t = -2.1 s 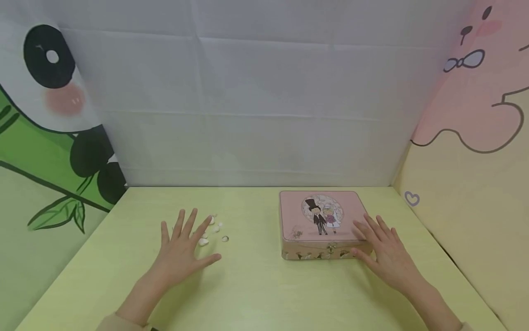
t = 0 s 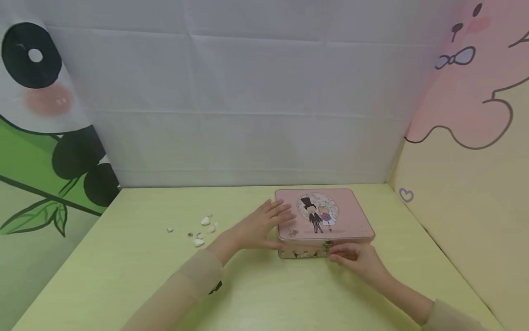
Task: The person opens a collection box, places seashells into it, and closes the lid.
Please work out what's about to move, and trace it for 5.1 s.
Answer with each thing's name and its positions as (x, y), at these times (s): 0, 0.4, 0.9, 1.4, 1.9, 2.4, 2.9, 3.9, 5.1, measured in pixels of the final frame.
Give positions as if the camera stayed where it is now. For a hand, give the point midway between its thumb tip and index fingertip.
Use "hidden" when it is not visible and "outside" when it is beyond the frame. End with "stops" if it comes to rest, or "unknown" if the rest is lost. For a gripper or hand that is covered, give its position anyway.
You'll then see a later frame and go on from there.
right hand: (322, 254) (316, 256) (316, 252) (317, 250) (316, 251) (317, 253) (320, 254) (320, 253) (356, 234)

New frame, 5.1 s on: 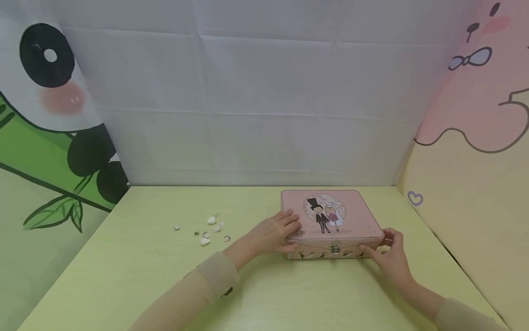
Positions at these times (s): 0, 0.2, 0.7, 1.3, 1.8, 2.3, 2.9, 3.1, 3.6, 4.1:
left hand: (292, 234) (292, 234) (292, 236) (293, 222) (296, 231) (294, 221) (293, 212) (293, 208) (289, 195) (284, 180)
right hand: (363, 237) (362, 231) (351, 236) (353, 236) (352, 231) (353, 228) (358, 221) (357, 220) (359, 225) (363, 226)

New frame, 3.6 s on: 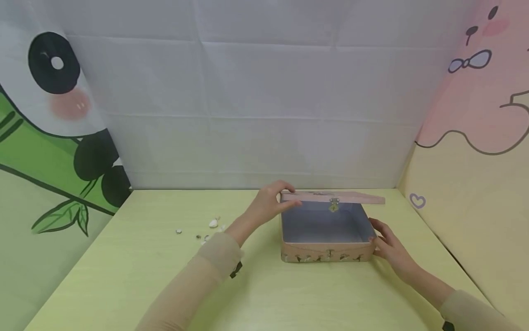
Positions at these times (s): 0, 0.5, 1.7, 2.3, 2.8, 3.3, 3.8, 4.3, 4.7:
left hand: (290, 198) (284, 184) (281, 169) (273, 184) (274, 208) (279, 225) (280, 230) unknown
right hand: (361, 228) (365, 229) (362, 178) (361, 174) (359, 172) (360, 171) (358, 169) (359, 169) (357, 174)

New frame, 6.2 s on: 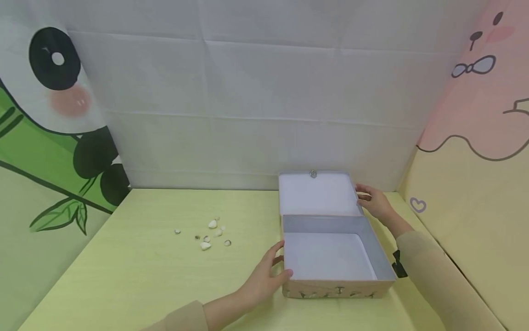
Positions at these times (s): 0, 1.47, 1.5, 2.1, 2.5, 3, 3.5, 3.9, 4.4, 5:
left hand: (281, 253) (280, 253) (280, 252) (280, 252) (281, 252) (268, 241) (236, 223) (218, 217) (203, 212) (200, 227)
right hand: (349, 193) (351, 201) (352, 201) (356, 211) (357, 217) (357, 218) (361, 222) (362, 227) stops

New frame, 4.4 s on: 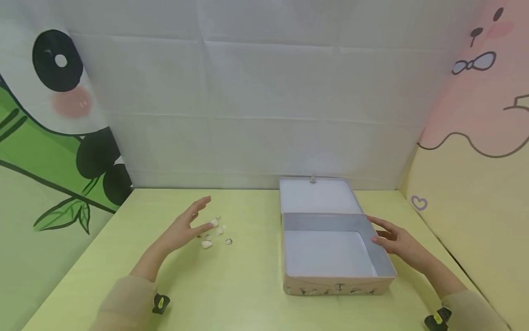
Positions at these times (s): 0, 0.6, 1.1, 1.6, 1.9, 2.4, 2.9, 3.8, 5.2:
white seashell: (207, 245) (207, 245) (207, 244) (208, 244) (208, 243) (209, 234) (214, 223) (231, 211) (279, 205)
left hand: (205, 211) (201, 226) (200, 242) (200, 245) (199, 244) (202, 236) (209, 224) (226, 214) (272, 206)

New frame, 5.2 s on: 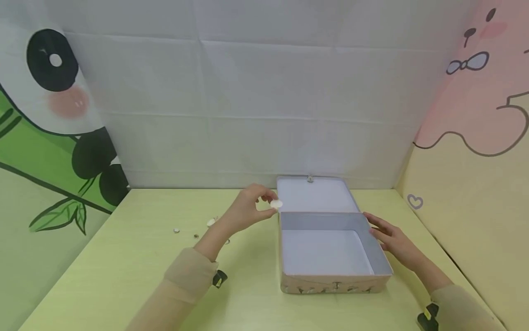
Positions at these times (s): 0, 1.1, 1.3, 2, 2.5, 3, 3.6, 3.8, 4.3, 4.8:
white seashell: (276, 204) (309, 226) (313, 233) (308, 236) (303, 243) stops
left hand: (269, 206) (301, 227) (305, 233) (301, 236) (302, 232) (295, 226) (269, 219) (259, 218) (238, 219) (222, 226)

